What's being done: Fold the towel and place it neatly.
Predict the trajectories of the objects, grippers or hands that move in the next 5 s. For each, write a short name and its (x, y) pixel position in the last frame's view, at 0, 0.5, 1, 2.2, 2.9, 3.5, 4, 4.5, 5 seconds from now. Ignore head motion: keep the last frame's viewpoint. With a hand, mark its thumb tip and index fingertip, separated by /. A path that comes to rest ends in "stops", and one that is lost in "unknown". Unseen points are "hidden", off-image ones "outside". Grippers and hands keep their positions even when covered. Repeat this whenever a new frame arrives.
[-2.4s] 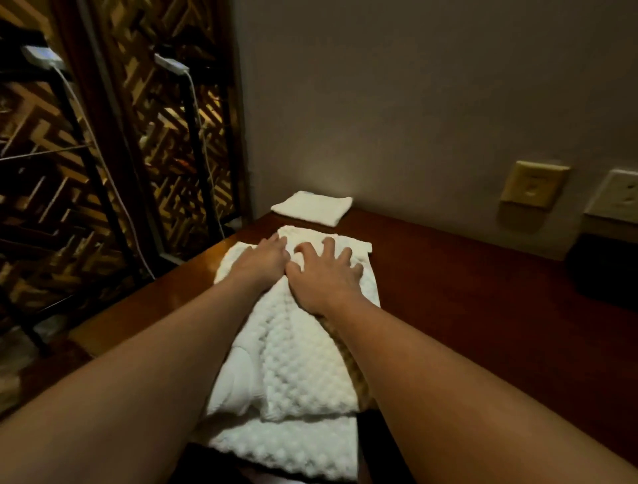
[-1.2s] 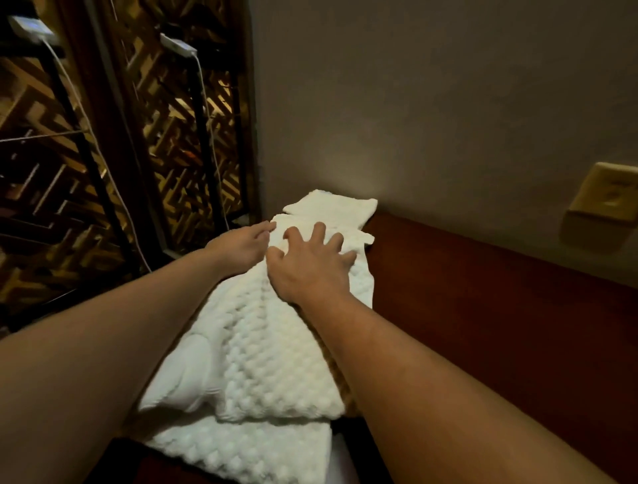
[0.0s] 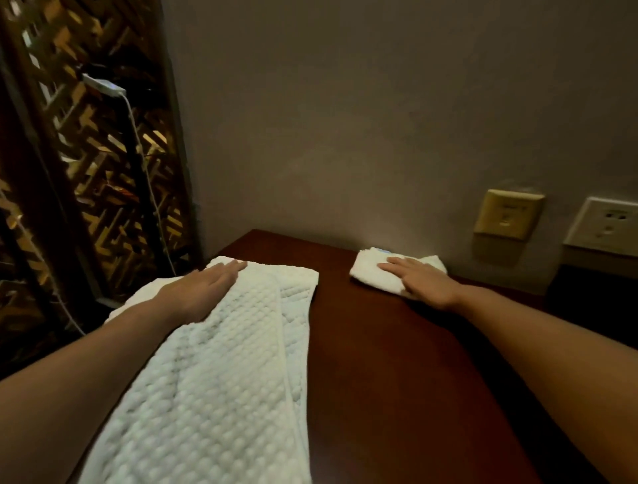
large white textured towel: (219, 374) (263, 393) (212, 357) (382, 348) outside outside hidden outside (570, 331)
small white folded cloth: (397, 271) (519, 306) (499, 299) stops
left hand: (232, 272)/(244, 263) (275, 274)/(281, 262) (206, 284)/(208, 266) (373, 291)/(363, 269) outside unknown
right hand: (400, 285)/(383, 262) (452, 291)/(447, 283) (210, 297)/(225, 265) (389, 301)/(391, 273) outside outside unknown

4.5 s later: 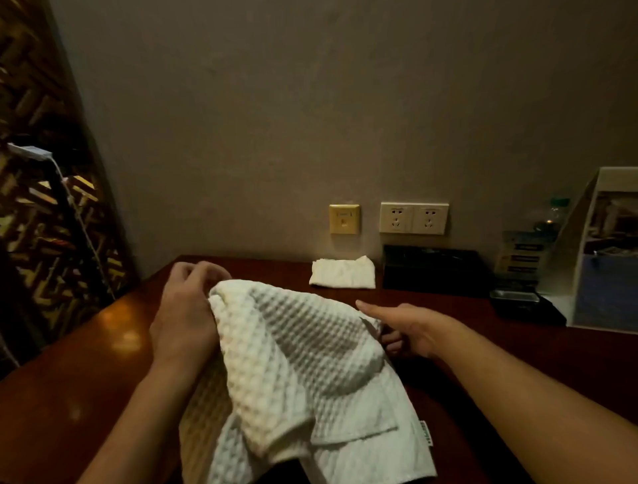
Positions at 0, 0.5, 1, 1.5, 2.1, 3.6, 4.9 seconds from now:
large white textured towel: (304, 379) (276, 269) (319, 395) (334, 421) (343, 422) (439, 469) (379, 414)
left hand: (231, 300)/(233, 285) (218, 192)/(232, 185) (238, 435)/(263, 406) (250, 364)/(254, 335) (341, 328)/(356, 319) (478, 346)/(470, 335) (305, 300)/(286, 306)
right hand: (349, 303)/(373, 325) (340, 253)/(334, 263) (407, 372)/(403, 379) (430, 439)/(444, 423) (433, 470)/(484, 459) outside (427, 291)/(440, 298)

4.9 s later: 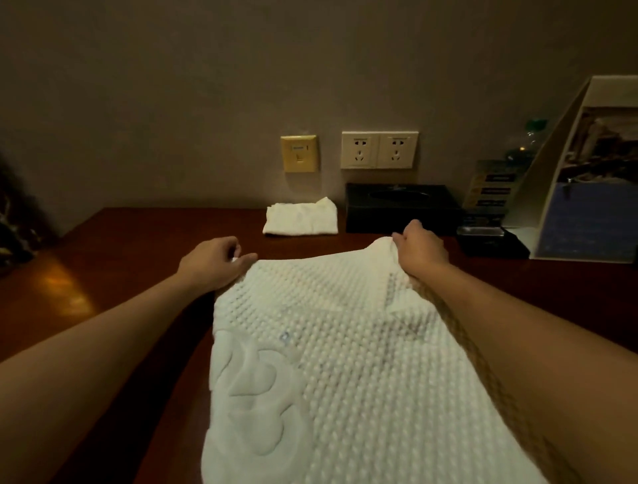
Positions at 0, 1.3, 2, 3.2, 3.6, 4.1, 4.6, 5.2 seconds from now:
large white textured towel: (344, 364) (353, 346) (343, 369) (357, 365) (356, 364) (357, 366) (348, 332) (370, 216)
left hand: (257, 253)/(235, 262) (273, 256)/(243, 261) (292, 321)/(274, 279) (284, 327)/(268, 285) (266, 313)/(227, 278) (242, 325)/(265, 303) (256, 284)/(252, 252) (256, 198)/(240, 188)
right hand: (394, 233)/(406, 240) (403, 245)/(434, 241) (382, 321)/(391, 284) (412, 314)/(438, 278) (434, 317)/(455, 293) (450, 311)/(444, 279) (448, 283)/(432, 264) (503, 213)/(481, 194)

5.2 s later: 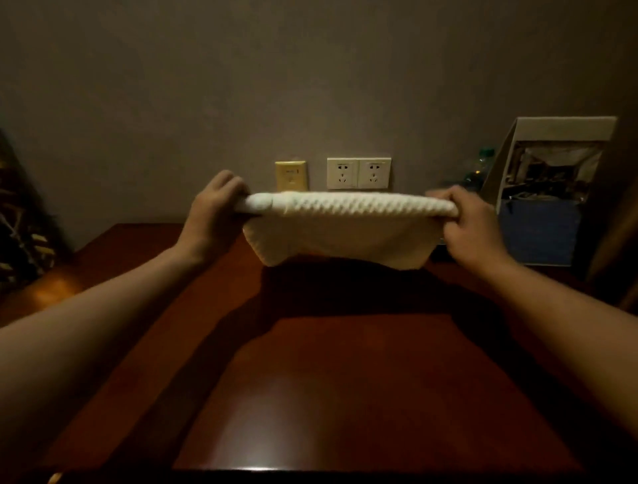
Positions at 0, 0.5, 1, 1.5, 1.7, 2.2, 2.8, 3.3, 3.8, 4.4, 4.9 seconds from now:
large white textured towel: (344, 225) (340, 296) (366, 322) (388, 301) (403, 296) (416, 304) (337, 297) (249, 297) (204, 275) (208, 237) (210, 231)
left hand: (255, 211)/(243, 203) (253, 338)/(283, 307) (320, 382)/(341, 345) (370, 264)/(378, 247) (420, 252)/(424, 234) (391, 262)/(371, 261) (308, 284)/(281, 272) (273, 335)/(271, 283) (224, 295)/(221, 256) (224, 249)/(219, 225) (229, 248)/(225, 225)
right hand: (447, 221)/(430, 207) (440, 326)/(442, 318) (352, 327)/(340, 298) (393, 306)/(385, 299) (470, 260)/(416, 265) (475, 309)/(484, 287) (400, 264)/(398, 263) (271, 307)/(276, 279) (226, 270)/(228, 254) (224, 234)/(229, 223) (229, 234)/(234, 222)

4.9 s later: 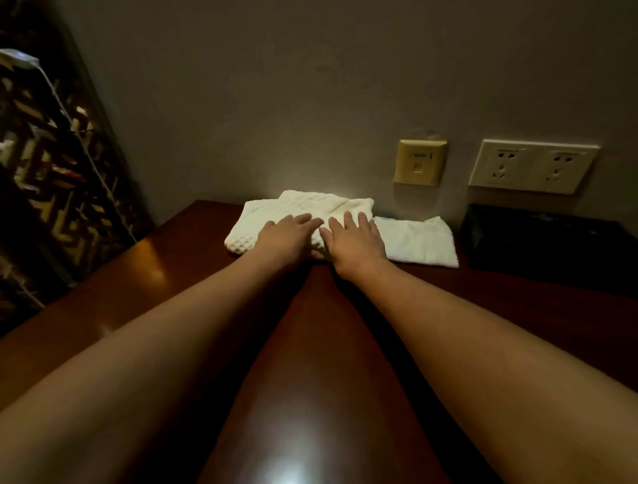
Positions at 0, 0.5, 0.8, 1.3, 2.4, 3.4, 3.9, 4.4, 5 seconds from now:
large white textured towel: (297, 223) (310, 223) (310, 223) (310, 223) (310, 223) (310, 223) (284, 222) (247, 211) (228, 214)
black tissue box: (548, 247) (548, 247) (548, 247) (548, 247) (548, 247) (533, 243) stops
left hand: (324, 253)/(320, 220) (497, 319)/(518, 270) outside outside outside (564, 272)/(526, 211) (362, 246)/(368, 231) (301, 239)/(307, 220) (283, 232)/(286, 215)
right hand: (326, 235)/(331, 218) (513, 313)/(502, 284) outside outside outside (633, 300)/(627, 262) (461, 268)/(461, 220) (463, 254)/(459, 216) (459, 256)/(459, 216)

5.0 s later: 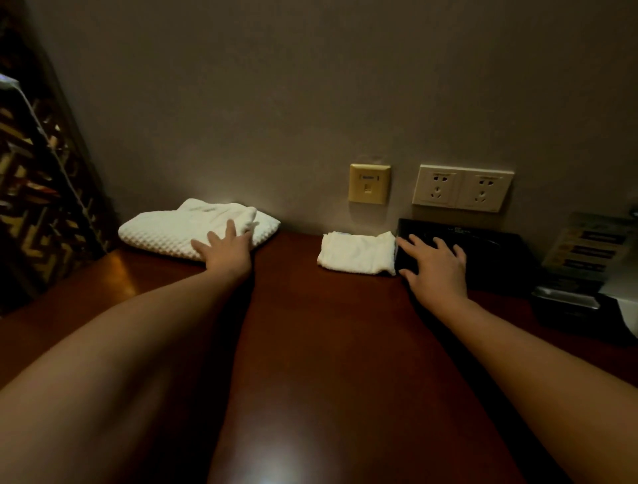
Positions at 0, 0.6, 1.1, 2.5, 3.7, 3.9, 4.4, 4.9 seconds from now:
small white folded cloth: (357, 252) (353, 253) (286, 250) (273, 250) stops
black tissue box: (467, 256) (460, 256) (370, 250) (364, 250) stops
small acrylic sign with black base: (582, 269) (582, 269) (582, 269) (456, 245) stops
standing desk calendar: (626, 284) (626, 284) (626, 284) (626, 284) outside outside (598, 212) (589, 209)
left hand: (246, 245)/(251, 230) (338, 266)/(348, 256) (263, 266)/(278, 252) (443, 299)/(459, 264) (619, 325)/(579, 321) (536, 299)/(518, 299) (515, 297)/(499, 287) (511, 308)/(498, 277)
right hand: (401, 267)/(401, 231) (407, 264)/(397, 232) (323, 272)/(307, 235) (444, 310)/(442, 280) outside outside (596, 314)/(618, 284) (601, 324)/(614, 294)

